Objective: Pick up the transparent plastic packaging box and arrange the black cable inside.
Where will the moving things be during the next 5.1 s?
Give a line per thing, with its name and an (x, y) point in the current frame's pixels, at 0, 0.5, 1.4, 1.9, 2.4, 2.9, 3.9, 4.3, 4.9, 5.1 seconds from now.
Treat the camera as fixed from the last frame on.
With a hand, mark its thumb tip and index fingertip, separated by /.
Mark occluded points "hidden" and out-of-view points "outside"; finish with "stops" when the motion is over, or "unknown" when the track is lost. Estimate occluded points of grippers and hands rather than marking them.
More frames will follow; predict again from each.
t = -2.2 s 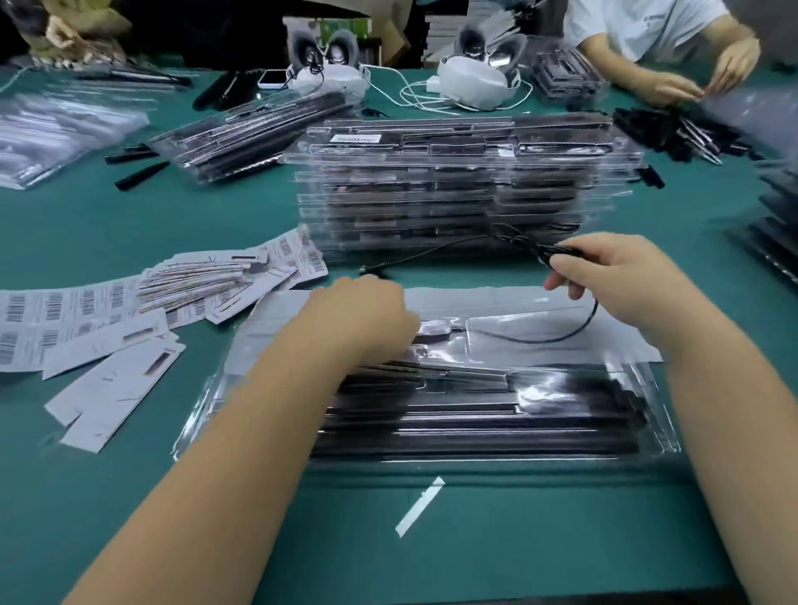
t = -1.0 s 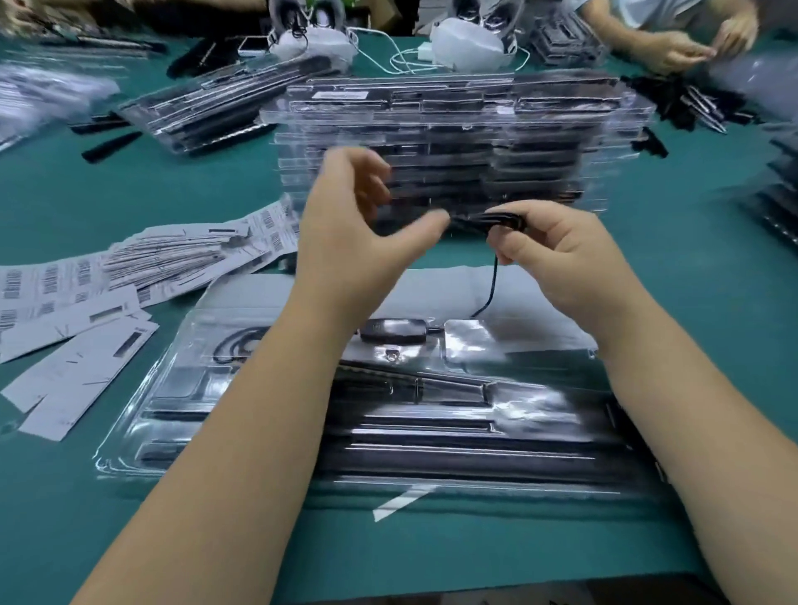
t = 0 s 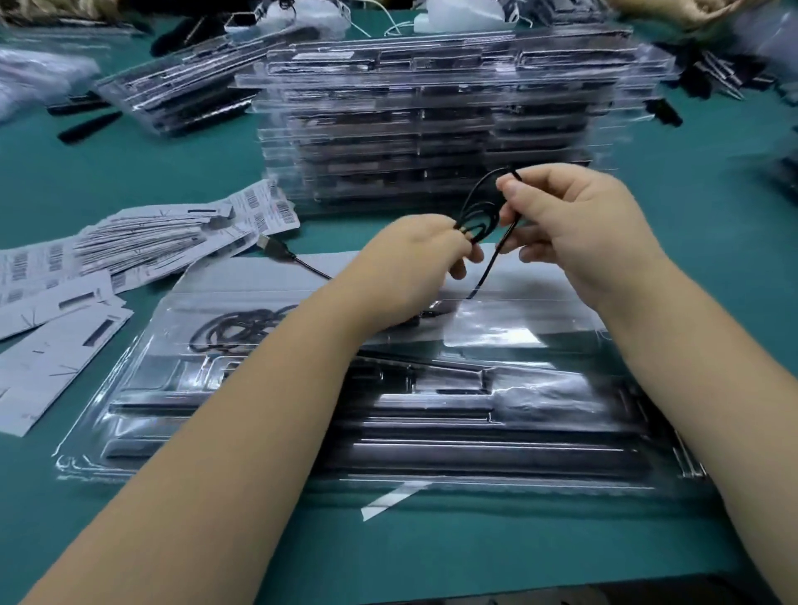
black USB cable: (474, 220) (466, 191) (428, 146) (481, 185) (584, 192) (534, 204) (541, 215) (550, 209) (509, 232) (534, 235)
left hand: (465, 239)/(477, 266) (468, 190)/(488, 222) (433, 152)/(475, 159) (488, 184)/(523, 182) (515, 245)/(488, 266) (475, 190)/(472, 230) (522, 226)/(532, 216) (491, 271)/(481, 296) (468, 278)/(453, 288) (481, 278)/(452, 286)
right hand: (504, 182)/(496, 184) (511, 170)/(495, 168) (500, 176)/(483, 141) (481, 204)/(493, 161) (564, 128)/(591, 184) (470, 181)/(483, 226) (481, 165)/(472, 229) (497, 170)/(482, 182) (449, 231)/(472, 235) (473, 222)/(488, 242)

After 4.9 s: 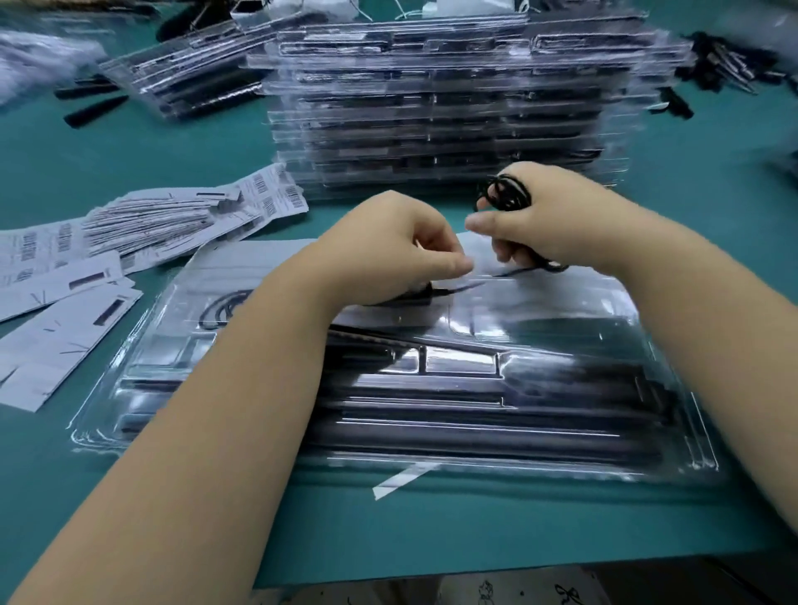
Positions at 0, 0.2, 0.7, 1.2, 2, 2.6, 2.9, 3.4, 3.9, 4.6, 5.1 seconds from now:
black USB cable: (520, 218) (546, 221) (544, 246) (537, 251) (526, 263) (531, 288) (533, 297) (540, 301) (530, 296) (540, 307) (523, 301)
left hand: (479, 263)/(463, 273) (492, 263)/(462, 270) (485, 260)/(458, 273) (482, 256)/(460, 266) (486, 253)/(459, 260) (483, 265)/(480, 262) (475, 274)/(480, 279) (512, 277)/(477, 304) (489, 256)/(467, 278) (537, 289)/(505, 277) (543, 323)/(531, 267)
right hand: (460, 216)/(482, 221) (484, 208)/(499, 228) (478, 234)/(522, 277) (489, 229)/(493, 208) (504, 240)/(487, 242) (507, 261)/(491, 256) (511, 252)/(492, 272) (484, 259)/(504, 291) (495, 245)/(511, 262) (559, 302)/(528, 297) (597, 373)/(514, 289)

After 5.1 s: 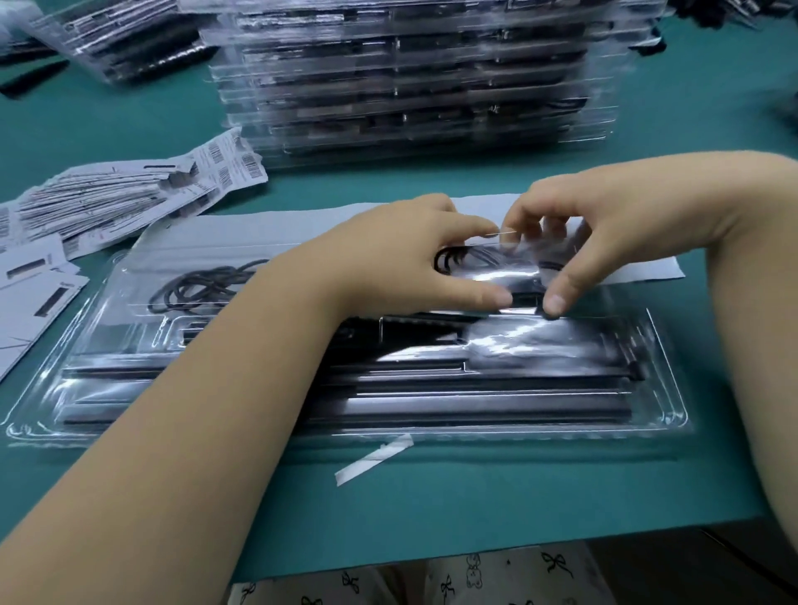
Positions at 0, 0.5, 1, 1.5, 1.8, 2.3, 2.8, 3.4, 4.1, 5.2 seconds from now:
transparent plastic packaging box with black rods: (358, 337) (359, 335) (357, 338) (356, 338) (356, 340) (360, 340) (371, 346) (434, 292) (403, 282) (394, 282)
black USB cable: (499, 268) (509, 272) (505, 271) (499, 263) (492, 261) (511, 265) (530, 277) (559, 235) (527, 241) (514, 243)
left hand: (519, 292)/(510, 230) (509, 286)/(503, 237) (483, 214)/(497, 239) (482, 221)/(492, 215) (515, 304)/(492, 227) (514, 294)/(507, 218) (446, 145)/(452, 133) (256, 201)/(189, 162) (487, 184)/(447, 153) (482, 176)/(517, 183)
right hand: (574, 344)/(490, 255) (573, 209)/(569, 235) (579, 216)/(579, 258) (486, 230)/(471, 244) (491, 225)/(496, 255) (537, 203)/(529, 224) (515, 231)/(549, 269) (579, 175)/(572, 222) (523, 194)/(568, 228) (556, 301)/(526, 244)

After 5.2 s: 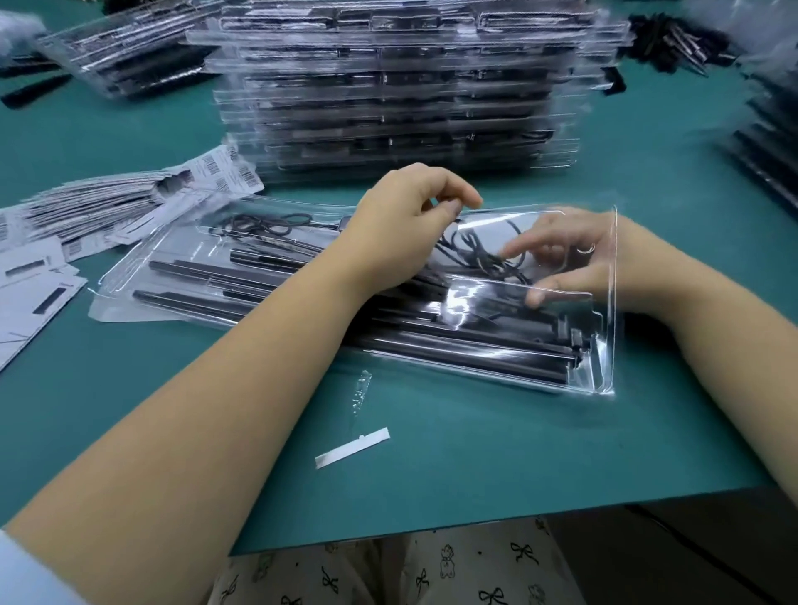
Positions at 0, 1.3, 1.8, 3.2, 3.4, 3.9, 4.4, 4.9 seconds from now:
transparent plastic packaging box with black rods: (377, 289) (379, 290) (377, 289) (366, 299) (361, 300) (364, 308) (363, 307) (371, 299)
black USB cable: (484, 256) (491, 240) (491, 252) (497, 273) (496, 268) (502, 281) (495, 269) (498, 267)
left hand: (457, 197)/(486, 203) (458, 196)/(484, 203) (459, 196)/(483, 204) (480, 265)/(479, 218) (476, 264)/(475, 217) (474, 269)/(475, 228) (483, 271)/(489, 208) (478, 287)/(475, 281)
right hand: (520, 307)/(494, 257) (503, 282)/(532, 283) (497, 282)/(501, 254) (494, 287)/(472, 276) (498, 281)/(471, 260) (535, 330)/(483, 269) (488, 282)/(474, 276) (491, 282)/(483, 271)

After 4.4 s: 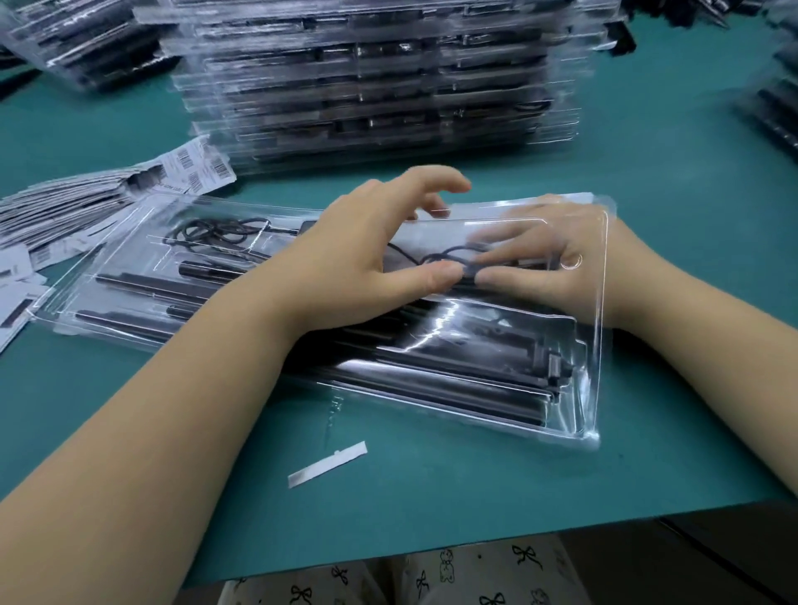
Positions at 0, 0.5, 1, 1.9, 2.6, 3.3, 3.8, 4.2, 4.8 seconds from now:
black USB cable: (480, 264) (486, 260) (489, 271) (474, 259) (484, 249) (484, 255) (494, 255) (494, 256) (503, 263)
left hand: (467, 267)/(474, 195) (463, 284)/(460, 277) (460, 288)/(448, 281) (470, 269)/(492, 193) (460, 304)/(479, 254) (455, 306)/(470, 256) (457, 305)/(470, 259) (455, 291)/(467, 256) (453, 293)/(461, 276)
right hand: (474, 278)/(460, 271) (482, 275)/(470, 264) (491, 311)/(480, 273) (461, 256)/(485, 268) (527, 281)/(507, 239) (552, 265)/(541, 253) (480, 221)/(471, 223) (467, 234)/(471, 240) (453, 221)/(517, 252)

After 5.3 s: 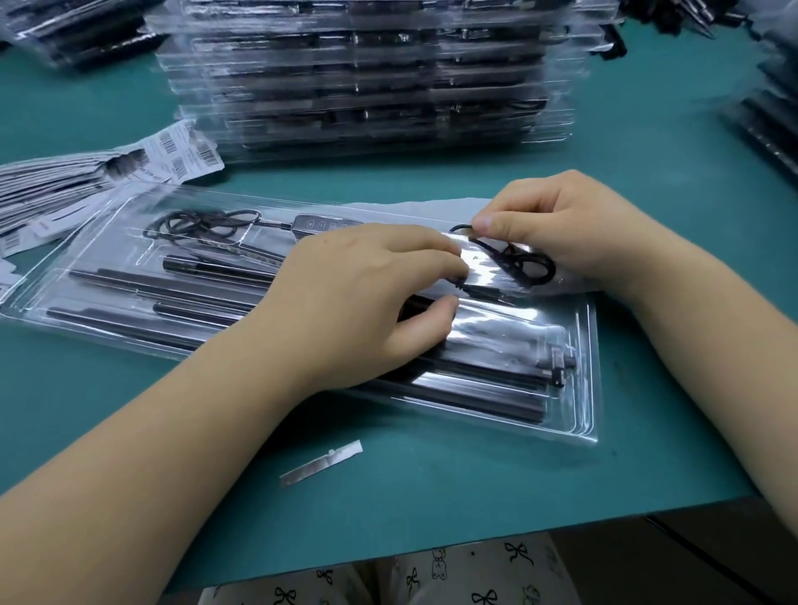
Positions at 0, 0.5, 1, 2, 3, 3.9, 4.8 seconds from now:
transparent plastic packaging box with black rods: (327, 304) (330, 308) (333, 309) (333, 307) (333, 311) (342, 330) (330, 352)
black USB cable: (505, 259) (505, 267) (500, 264) (502, 254) (489, 269) (479, 275) (450, 269)
left hand: (446, 291)/(458, 274) (456, 290)/(466, 269) (451, 280)/(463, 238) (457, 225)/(462, 193) (497, 270)/(471, 214) (437, 269)/(443, 244) (23, 140)/(51, 146)
right hand: (462, 226)/(466, 239) (460, 219)/(478, 233) (512, 231)/(520, 236) (563, 140)/(502, 223) (514, 287)/(476, 190) (509, 290)/(447, 258) (465, 259)/(423, 258)

